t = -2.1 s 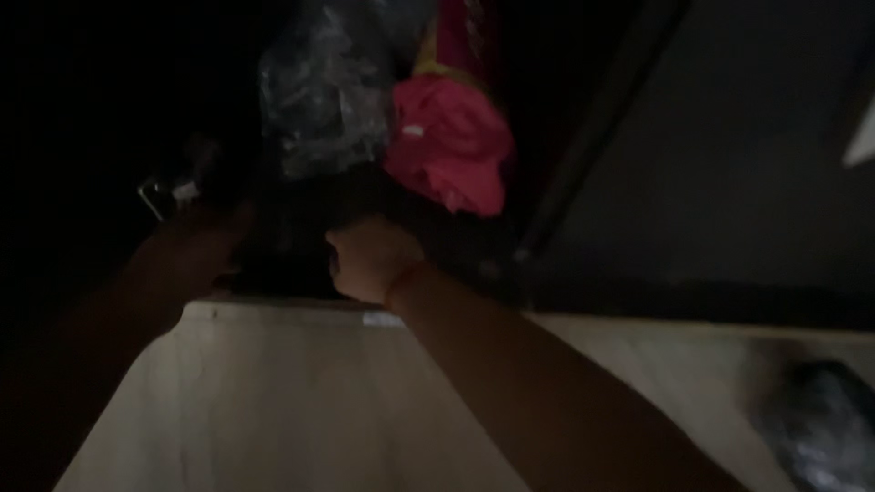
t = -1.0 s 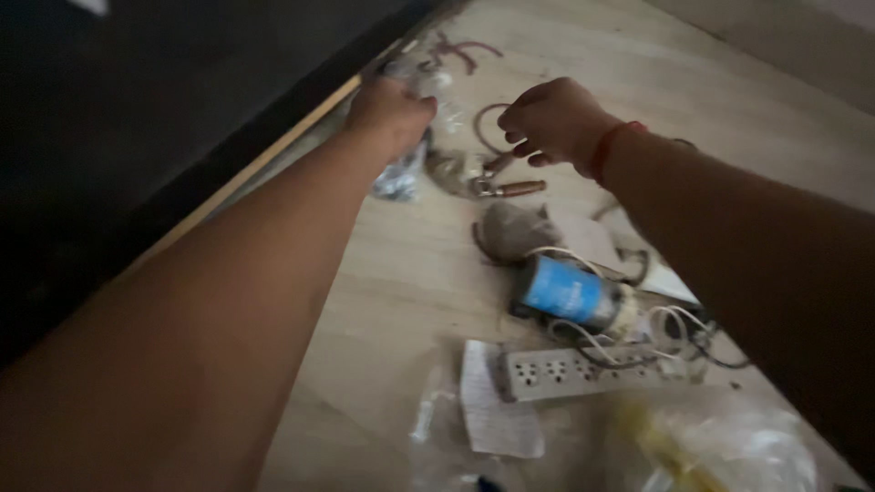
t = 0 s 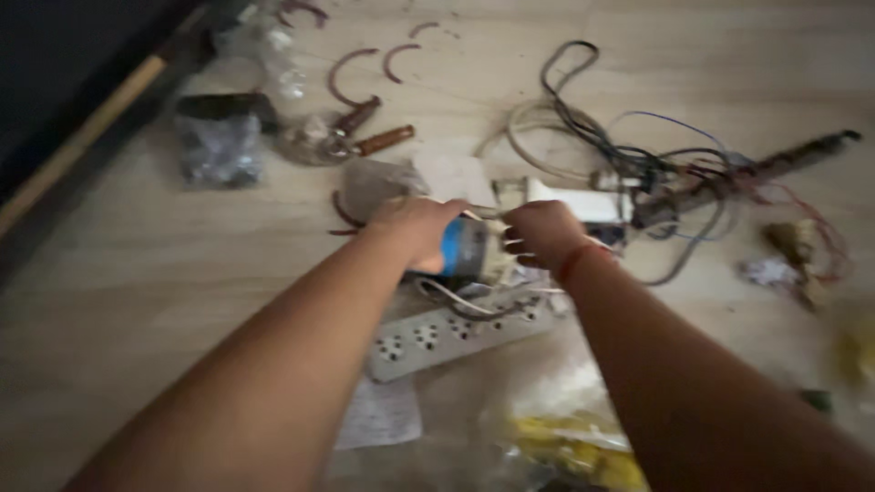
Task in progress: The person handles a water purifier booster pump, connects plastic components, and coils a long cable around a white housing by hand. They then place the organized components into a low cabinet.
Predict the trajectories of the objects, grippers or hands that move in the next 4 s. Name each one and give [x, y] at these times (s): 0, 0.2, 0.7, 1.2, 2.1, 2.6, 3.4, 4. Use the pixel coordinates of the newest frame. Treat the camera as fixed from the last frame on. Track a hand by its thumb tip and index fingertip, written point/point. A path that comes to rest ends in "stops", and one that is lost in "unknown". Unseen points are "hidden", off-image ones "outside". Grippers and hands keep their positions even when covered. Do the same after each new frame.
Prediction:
booster pump with blue label: [455, 250] [435, 261] [432, 266] [379, 259] [399, 273] stops
long white cable: [485, 294] [522, 273] [528, 280] [557, 247] [670, 93] [605, 135] [511, 180] [500, 179]
short grey cable: [472, 313] [472, 313] [472, 313] [472, 313] [582, 277] [659, 251] [623, 242] [629, 243]
left hand: [434, 257]/[462, 203] [423, 278]/[464, 221] [421, 299]/[446, 225] [373, 297]/[393, 217] [487, 131]/[490, 137] [452, 129]/[455, 108] [412, 122]/[425, 133] [407, 124]/[419, 138]
right hand: [504, 216]/[500, 222] [497, 234]/[498, 237] [489, 255]/[497, 244] [452, 330]/[463, 301] [506, 26]/[474, 47] [474, 182]/[486, 211] [410, 187]/[442, 198] [415, 185]/[454, 183]

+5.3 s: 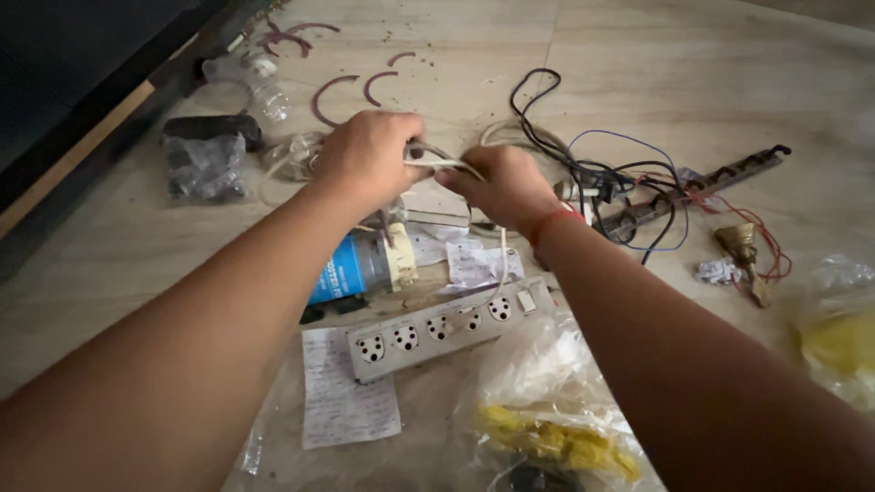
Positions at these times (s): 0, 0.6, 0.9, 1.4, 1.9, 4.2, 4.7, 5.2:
long white cable: [440, 163] [471, 172] [476, 184] [467, 158] [356, 152] [401, 16] [496, 105] [559, 95]
short grey cable: [435, 150] [482, 170] [497, 216] [466, 230] stops
left hand: [428, 172]/[416, 145] [424, 185]/[415, 174] [357, 183]/[352, 172] [460, 185]/[442, 104] [376, 117]/[378, 122] [467, 8]/[498, 15] [452, 83]/[433, 83] [463, 178]/[458, 197]
right hand: [442, 178]/[462, 176] [530, 185]/[537, 182] [647, 191]/[665, 192] [492, 118]/[505, 124] [504, 97]/[493, 133] outside [485, 76]/[488, 115] outside

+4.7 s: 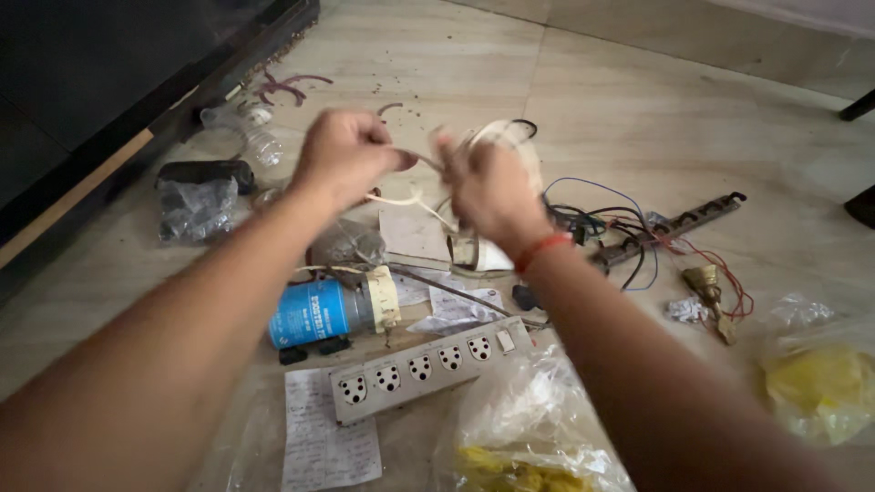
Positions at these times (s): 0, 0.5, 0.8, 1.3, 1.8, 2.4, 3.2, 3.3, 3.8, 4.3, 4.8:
long white cable: [458, 171] [513, 160] [414, 184] [497, 142] [457, 218] [387, 257] [406, 221] [405, 228] [402, 241] [395, 254] [586, 287]
left hand: [417, 154]/[400, 155] [436, 234]/[432, 251] [366, 128]/[360, 151] [442, 194]/[424, 197] [434, 223]/[425, 223] [381, 229]/[378, 248] [370, 188]/[411, 209] [386, 193]/[409, 215] [401, 219]/[408, 223] [388, 203]/[397, 231] [388, 308]/[363, 267]
right hand: [445, 147]/[453, 178] [530, 1]/[517, 13] [431, 153]/[421, 221] [448, 119]/[450, 122] [418, 260]/[431, 252] [371, 275]/[397, 264] [431, 159]/[421, 196] [426, 169]/[422, 211] [427, 190]/[419, 210] [408, 213]/[421, 219] [602, 274]/[601, 272]

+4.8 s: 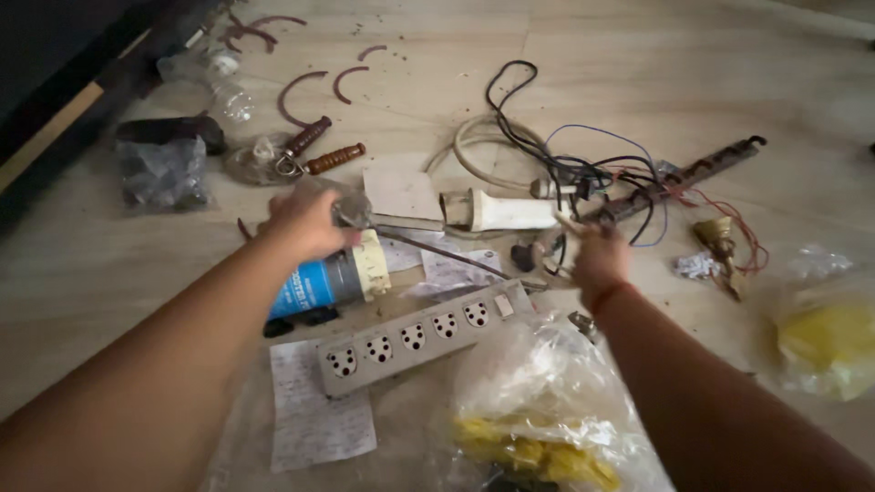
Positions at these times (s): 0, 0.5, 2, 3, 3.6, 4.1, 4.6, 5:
booster pump with blue label: [325, 280] [336, 266] [293, 157] [296, 201] [238, 187] [313, 158] [341, 149] [332, 146]
long white cable: [571, 239] [569, 239] hidden hidden [526, 290] stops
left hand: [359, 242]/[336, 199] [331, 305]/[306, 217] [243, 98]/[277, 128] [199, 132]/[187, 156] [87, 24]/[221, 122] [286, 126]/[288, 127] [320, 104]/[284, 112] [325, 99]/[279, 88]
right hand: [588, 224]/[587, 223] [564, 229]/[572, 217] [398, 94]/[388, 117] [328, 155]/[377, 117] [384, 96]/[346, 107] [407, 85]/[394, 105] [448, 105]/[428, 129] [449, 104]/[429, 128]

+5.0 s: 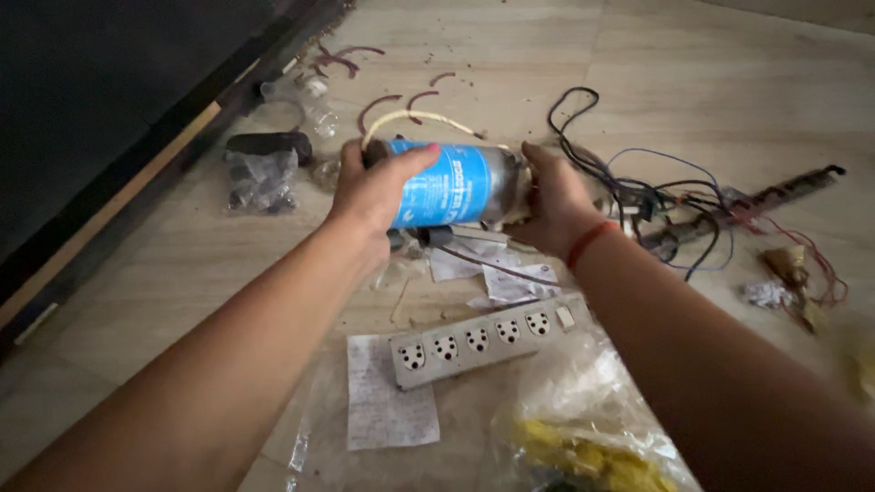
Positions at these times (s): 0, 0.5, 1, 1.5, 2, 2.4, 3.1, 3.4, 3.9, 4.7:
booster pump with blue label: [444, 184] [424, 186] [404, 194] [395, 202] [447, 200] [452, 192] [444, 201] [428, 226] [416, 214] [371, 211]
left hand: [438, 146]/[391, 135] [426, 164]/[372, 148] [420, 177]/[366, 138] [418, 209]/[394, 135] [480, 143]/[439, 62] [428, 79]/[456, 91] [389, 119]/[455, 163] [433, 169]/[427, 162] [425, 144]/[390, 127] [359, 156]/[388, 169]
right hand: [530, 143]/[506, 163] [499, 128]/[496, 142] [415, 210]/[425, 142] [393, 269]/[415, 139] [456, 158]/[433, 165] [474, 143]/[435, 152] [497, 143]/[437, 153] [505, 158]/[448, 187] [426, 177]/[409, 185] [421, 177]/[391, 203]

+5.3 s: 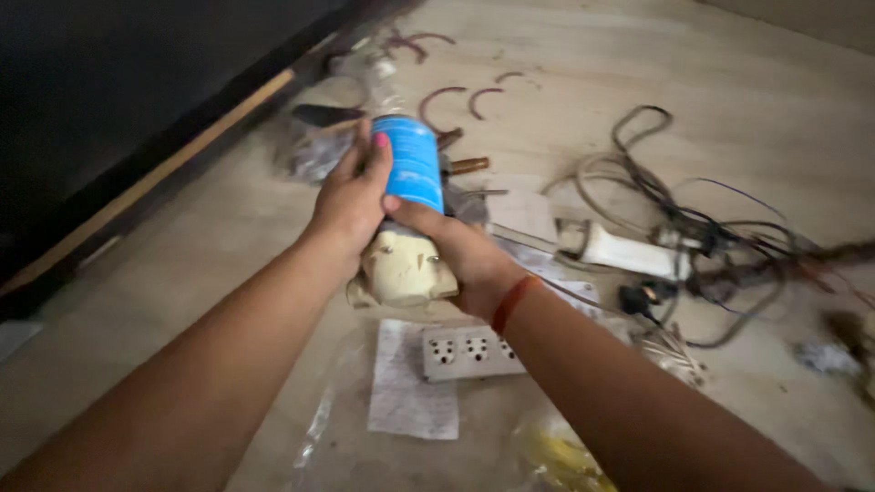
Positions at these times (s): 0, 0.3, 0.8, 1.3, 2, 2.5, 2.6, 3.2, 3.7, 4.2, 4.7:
booster pump with blue label: [406, 205] [393, 208] [336, 226] [129, 301] [108, 327] [49, 324] [40, 321] [37, 285] [9, 282] outside outside
left hand: [385, 135]/[368, 123] [345, 187]/[325, 160] [310, 205]/[339, 219] [69, 289]/[139, 283] [28, 354]/[88, 346] [8, 313]/[75, 291] [3, 305]/[65, 276] [57, 293]/[67, 285] outside/[17, 318] outside [61, 352]/[38, 347]
right hand: [395, 204]/[379, 221] [398, 204]/[369, 217] [338, 211]/[320, 235] [84, 271]/[114, 311] [35, 339]/[87, 362] [34, 282]/[99, 303] [36, 273]/[110, 275] [62, 254]/[95, 246] [53, 264]/[103, 202] [14, 323]/[14, 247] [44, 358]/[11, 299]

